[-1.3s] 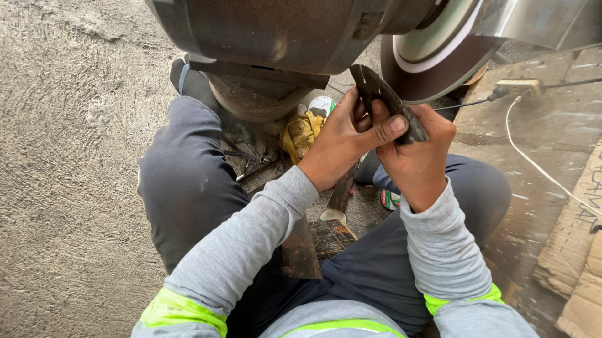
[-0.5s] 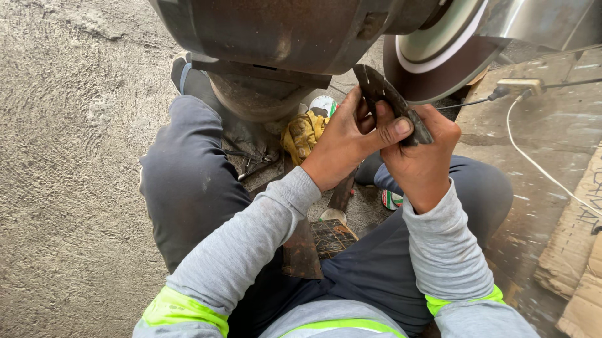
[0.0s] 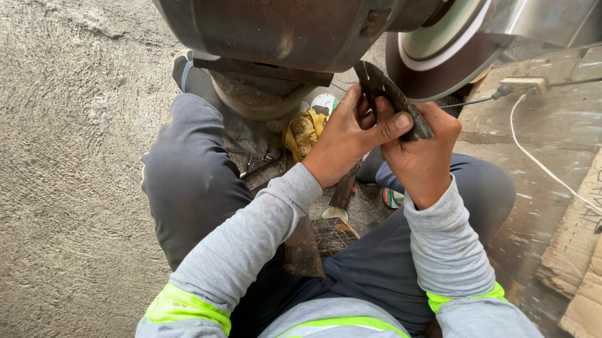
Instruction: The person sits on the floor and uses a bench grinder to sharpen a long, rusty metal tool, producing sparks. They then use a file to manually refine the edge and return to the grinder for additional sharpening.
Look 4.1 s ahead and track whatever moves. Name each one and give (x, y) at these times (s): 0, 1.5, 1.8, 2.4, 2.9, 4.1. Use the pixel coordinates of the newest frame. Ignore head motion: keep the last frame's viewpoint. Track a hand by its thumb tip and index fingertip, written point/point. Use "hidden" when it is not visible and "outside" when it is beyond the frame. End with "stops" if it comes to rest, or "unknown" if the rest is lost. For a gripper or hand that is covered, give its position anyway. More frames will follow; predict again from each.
short curved dark metal blade: (393, 97) (394, 97) (392, 95) (391, 94) (393, 95) (380, 106)
left hand: (403, 123)/(391, 91) (403, 123)/(391, 86) (402, 121)/(389, 87) (401, 122)/(390, 87) (401, 123)/(392, 87) (388, 131)/(374, 128)
right hand: (378, 105)/(391, 107) (381, 103)/(393, 104) (378, 103)/(389, 102) (378, 102)/(387, 103) (379, 101)/(390, 103) (372, 116)/(377, 114)

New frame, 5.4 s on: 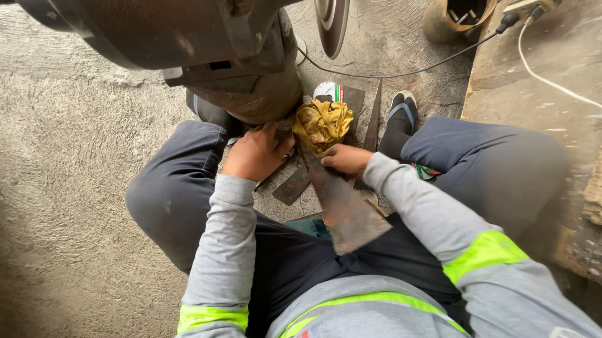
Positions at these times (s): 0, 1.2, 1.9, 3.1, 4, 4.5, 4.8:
long rusty tapered saw blade: (331, 191) (345, 116) (343, 123) (339, 191) stops
left hand: (292, 141)/(275, 129) (317, 148)/(315, 139) (333, 144)/(348, 154) (311, 159)/(327, 145) (318, 164)/(317, 143) stops
right hand: (322, 161)/(321, 164) (363, 100)/(351, 97) (363, 101)/(351, 103) (331, 87)/(333, 96) stops

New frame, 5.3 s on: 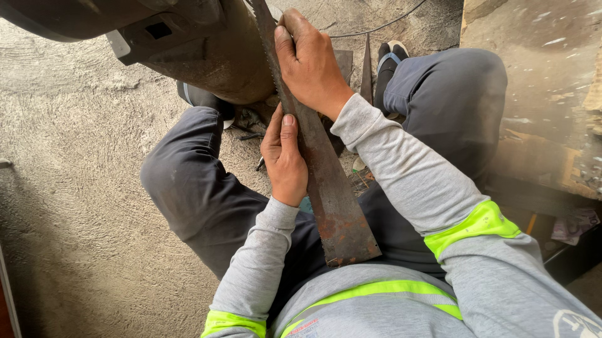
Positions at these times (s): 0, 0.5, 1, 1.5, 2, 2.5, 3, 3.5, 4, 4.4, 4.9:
long rusty tapered saw blade: (315, 146) (315, 144) (316, 143) (316, 139) (317, 137) (317, 135) (318, 132) (318, 128) (316, 122) (316, 114) (315, 110)
left hand: (287, 120)/(286, 101) (287, 120)/(285, 100) (288, 120)/(285, 102) (289, 119)/(288, 99) (290, 118)/(292, 101) (289, 116)/(292, 100) (290, 114)/(292, 98) (289, 109)/(291, 92) (288, 103)/(287, 87) (288, 96)/(290, 81) (287, 92)/(289, 78)
right hand: (277, 27)/(283, 39) (276, 26)/(282, 38) (276, 27)/(281, 39) (275, 25)/(281, 35) (275, 24)/(280, 34) (275, 23)/(282, 33) (276, 16)/(284, 27) (276, 9)/(284, 22) (275, 1)/(280, 15) outside/(278, 7) outside/(278, 2)

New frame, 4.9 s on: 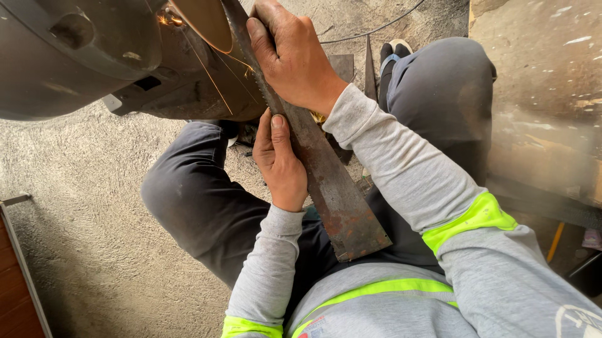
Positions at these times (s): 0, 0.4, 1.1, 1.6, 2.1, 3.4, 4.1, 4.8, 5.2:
long rusty tapered saw blade: (308, 137) (306, 135) (303, 129) (301, 124) (301, 130) (309, 163) (310, 126) (282, 121) (283, 121)
left hand: (277, 121)/(279, 103) (276, 118)/(279, 102) (272, 109)/(276, 93) (270, 102)/(275, 87) (273, 110)/(275, 94) (292, 161)/(294, 144) (311, 179)/(345, 168) (315, 170)/(339, 168) (314, 172)/(342, 170)
right hand: (248, 21)/(256, 33) (246, 16)/(256, 29) (244, 6)/(254, 19) outside/(248, 10) (243, 7)/(250, 21) (265, 70)/(269, 75) (286, 8)/(294, 25) (283, 83)/(289, 87) (284, 84)/(289, 88)

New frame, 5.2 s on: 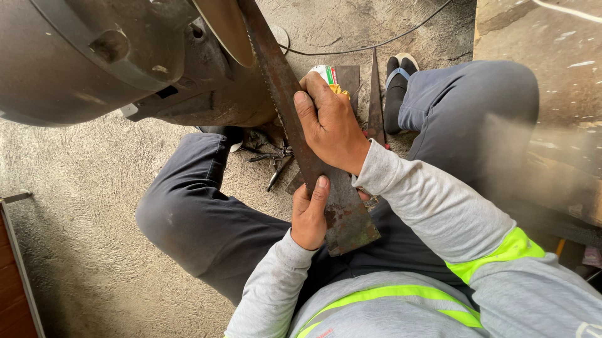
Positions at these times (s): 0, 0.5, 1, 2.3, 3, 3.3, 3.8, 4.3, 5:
long rusty tapered saw blade: (294, 127) (294, 122) (294, 120) (291, 116) (287, 111) (286, 108) (284, 104) (284, 102) (285, 100)
left hand: (323, 178)/(350, 177) (326, 176)/(335, 186) (326, 177)/(339, 184) (322, 173)/(333, 181) (321, 165)/(335, 168) (320, 166)/(333, 164) (320, 159)/(331, 164) (317, 155)/(331, 159) (314, 151)/(327, 151)
right hand: (298, 91)/(302, 95) (298, 87)/(301, 89) (298, 87)/(302, 91) (296, 82)/(299, 85) (293, 75)/(295, 78) (292, 70)/(294, 73) (290, 62)/(294, 68) (287, 56)/(293, 65) (287, 50)/(289, 60)

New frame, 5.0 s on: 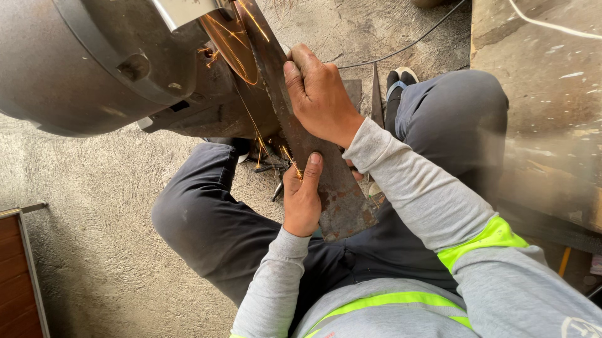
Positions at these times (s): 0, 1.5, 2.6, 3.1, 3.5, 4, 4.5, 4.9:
long rusty tapered saw blade: (285, 110) (290, 103) (287, 99) (290, 109) (288, 115) (297, 100) (297, 95) (319, 50)
left hand: (313, 158)/(326, 158) (306, 136)/(316, 137) (303, 126)/(315, 124) (311, 138)/(338, 139) (320, 158)/(343, 157) (308, 132)/(318, 132) (298, 118)/(313, 114) (355, 172)/(357, 160)
right hand: (286, 64)/(289, 74) (277, 36)/(285, 46) (273, 27)/(282, 37) (279, 46)/(285, 55) (289, 72)/(293, 77) (325, 106)/(334, 109) (320, 126)/(324, 112) (332, 77)/(328, 70)

